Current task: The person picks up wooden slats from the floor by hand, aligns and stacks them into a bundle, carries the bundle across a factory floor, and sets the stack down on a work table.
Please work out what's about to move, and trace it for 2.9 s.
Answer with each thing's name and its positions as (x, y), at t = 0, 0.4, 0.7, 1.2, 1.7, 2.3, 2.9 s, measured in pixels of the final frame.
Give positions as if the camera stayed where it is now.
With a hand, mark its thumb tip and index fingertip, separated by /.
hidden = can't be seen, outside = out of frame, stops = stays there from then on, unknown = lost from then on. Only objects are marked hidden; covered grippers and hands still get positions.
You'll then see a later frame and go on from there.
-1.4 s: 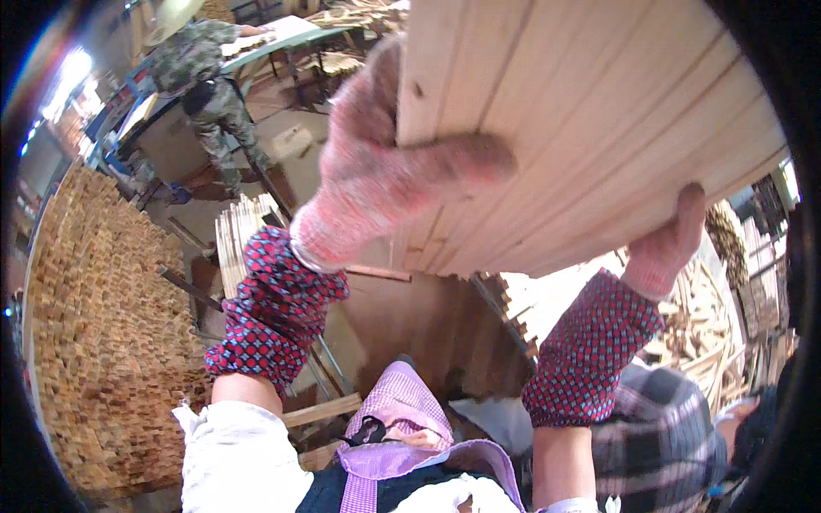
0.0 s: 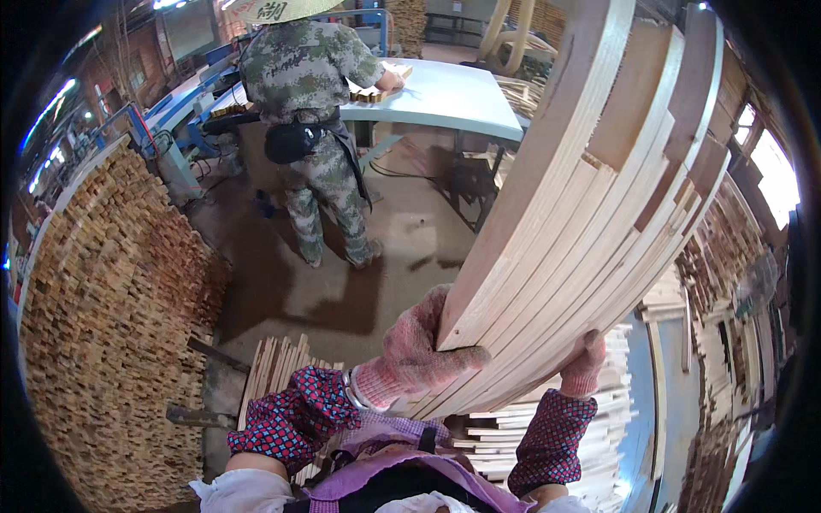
bundle of wooden slats: (577, 250) (493, 131) (463, 106) (429, 90) (412, 102) (375, 89) (349, 92)
left hand: (484, 354)/(473, 294) (447, 160)/(437, 150) (438, 113)/(432, 107) (412, 80)/(409, 84) (398, 84)/(388, 88) (370, 79)/(359, 79) (422, 114)/(413, 110)
right hand: (592, 330)/(580, 306) (525, 191)/(520, 189) (499, 125)/(493, 130) (455, 91)/(453, 93) (438, 93)/(447, 90) (393, 83)/(402, 79) (373, 76)/(380, 73)

